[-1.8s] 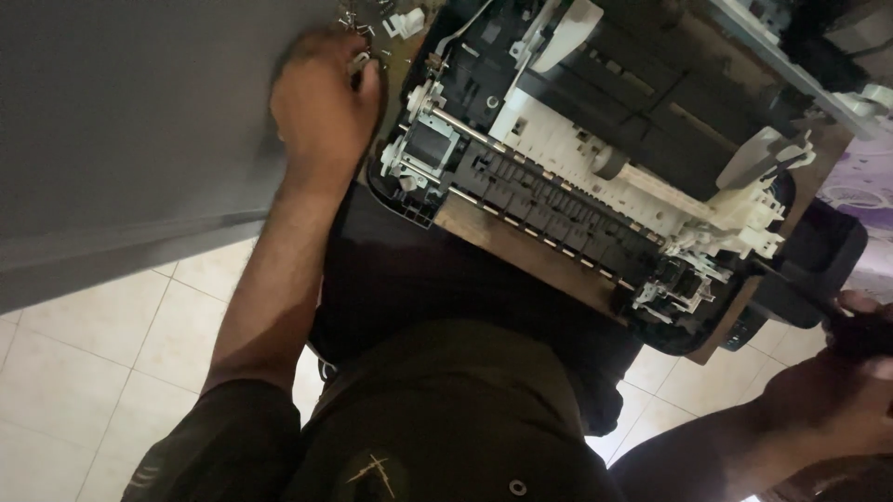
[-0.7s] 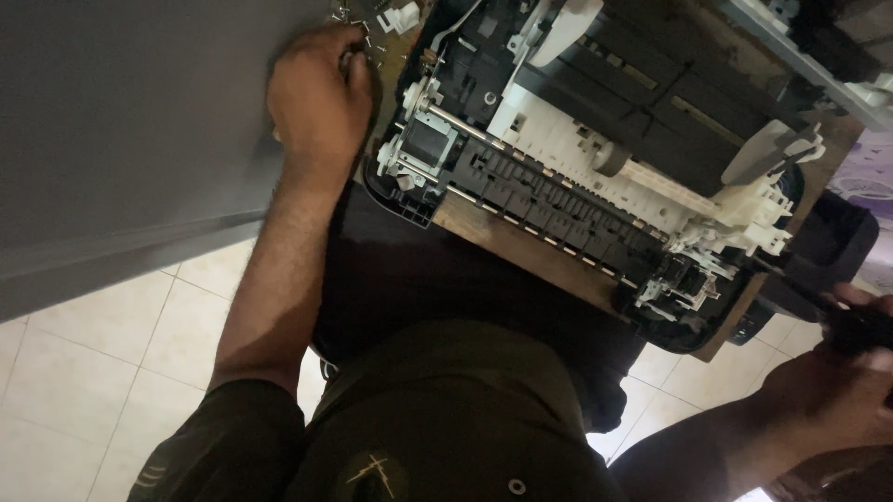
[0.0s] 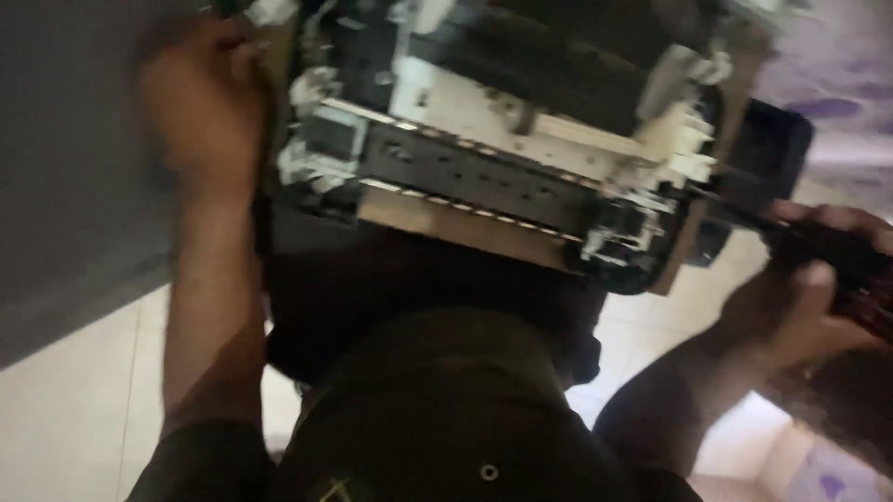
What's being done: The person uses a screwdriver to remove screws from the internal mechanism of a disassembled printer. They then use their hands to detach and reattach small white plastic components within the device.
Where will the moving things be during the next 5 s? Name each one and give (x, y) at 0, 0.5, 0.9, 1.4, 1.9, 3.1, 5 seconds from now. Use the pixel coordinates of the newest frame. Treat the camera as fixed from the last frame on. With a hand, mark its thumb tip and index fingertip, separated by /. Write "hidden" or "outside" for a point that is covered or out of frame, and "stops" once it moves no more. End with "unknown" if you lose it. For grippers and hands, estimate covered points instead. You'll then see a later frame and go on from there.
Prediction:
black and red multi-bit screwdriver: (834, 255) (880, 311) (868, 307) (822, 300) (762, 283) (784, 239) (829, 261)
small silver screw: hidden hidden (487, 193) (555, 194) hidden hidden hidden
left hand: (253, 52)/(250, 41) (206, 94)/(239, 124) (489, 189)/(491, 174) (565, 198)/(560, 184) (562, 205)/(564, 190) (256, 75)/(241, 49) (237, 26)/outside
right hand: (817, 266)/(869, 242) (841, 301)/outside (834, 302)/(888, 282) (778, 314)/(825, 274) (722, 303)/(773, 253) (808, 271)/(805, 214) (858, 289)/(853, 233)

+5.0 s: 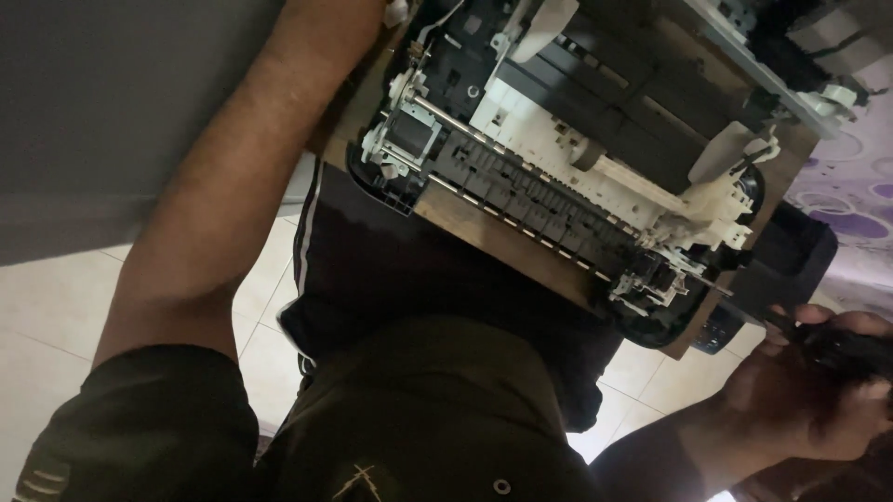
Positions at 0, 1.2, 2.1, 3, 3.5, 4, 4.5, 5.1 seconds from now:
black and red multi-bit screwdriver: (848, 351) (855, 352) (832, 351) (765, 333) (763, 329) (766, 333) (728, 326) (753, 326)
small silver screw: hidden hidden (426, 101) (535, 215) (577, 258) stops
left hand: (349, 25)/(363, 5) outside (431, 108)/(425, 89) (586, 271)/(598, 258) (582, 265)/(573, 256) (576, 266)/(568, 255) (585, 263)/(571, 263) (581, 266)/(575, 253)
right hand: (874, 382)/(874, 331) (855, 373)/outside (823, 361)/(868, 336) (751, 343)/(785, 312) (737, 334)/(777, 305) (733, 335)/(769, 306) (678, 333)/(733, 298) (717, 335)/(758, 302)

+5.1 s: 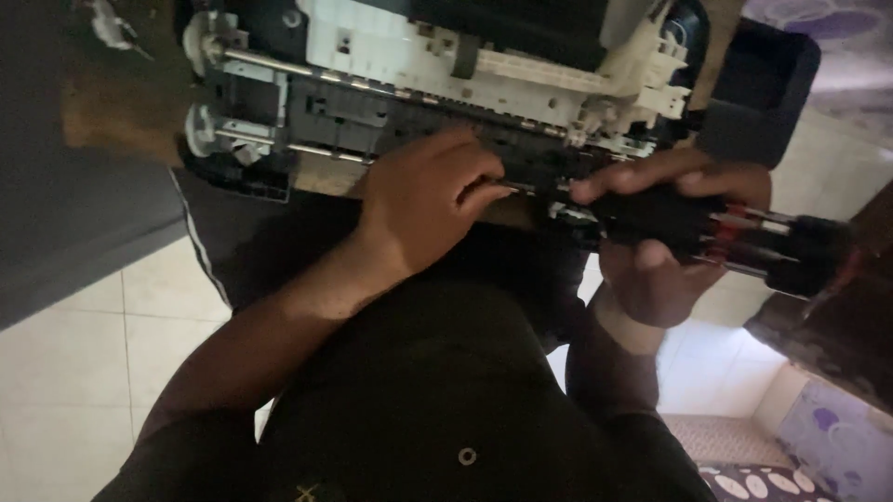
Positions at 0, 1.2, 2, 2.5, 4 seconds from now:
black and red multi-bit screwdriver: (684, 226) (879, 218) (764, 151) (752, 139) (762, 141)
left hand: (504, 190)/(491, 178) (496, 171)/(503, 157) (491, 158)/(493, 165) (495, 165)/(501, 161) (538, 160)/(560, 123)
right hand: (644, 249)/(686, 194) (834, 214)/outside (713, 144)/(777, 105) (690, 147)/(778, 86) (747, 148)/(806, 106)

